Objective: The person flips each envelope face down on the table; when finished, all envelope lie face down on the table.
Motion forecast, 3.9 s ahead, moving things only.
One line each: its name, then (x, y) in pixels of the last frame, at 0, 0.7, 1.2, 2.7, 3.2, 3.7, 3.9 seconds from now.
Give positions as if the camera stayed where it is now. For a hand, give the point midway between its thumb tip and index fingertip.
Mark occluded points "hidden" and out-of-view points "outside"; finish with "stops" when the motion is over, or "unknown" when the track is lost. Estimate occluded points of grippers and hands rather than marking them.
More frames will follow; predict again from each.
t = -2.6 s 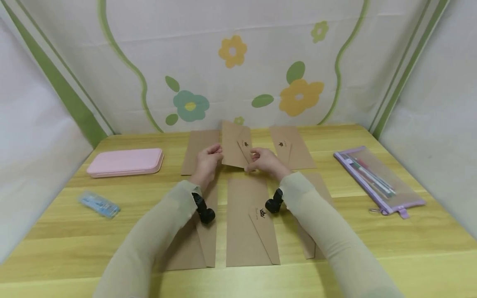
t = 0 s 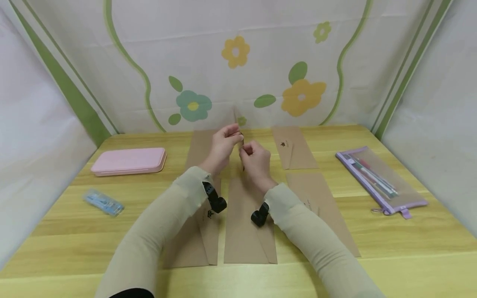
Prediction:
brown kraft envelope: (239, 138) (244, 128) (245, 129) (245, 149) stops
left hand: (240, 130) (229, 143) (232, 147) (230, 163) (227, 161) (234, 151) (238, 148)
right hand: (242, 150) (260, 141) (261, 146) (258, 161) (261, 160) (268, 154) (275, 152)

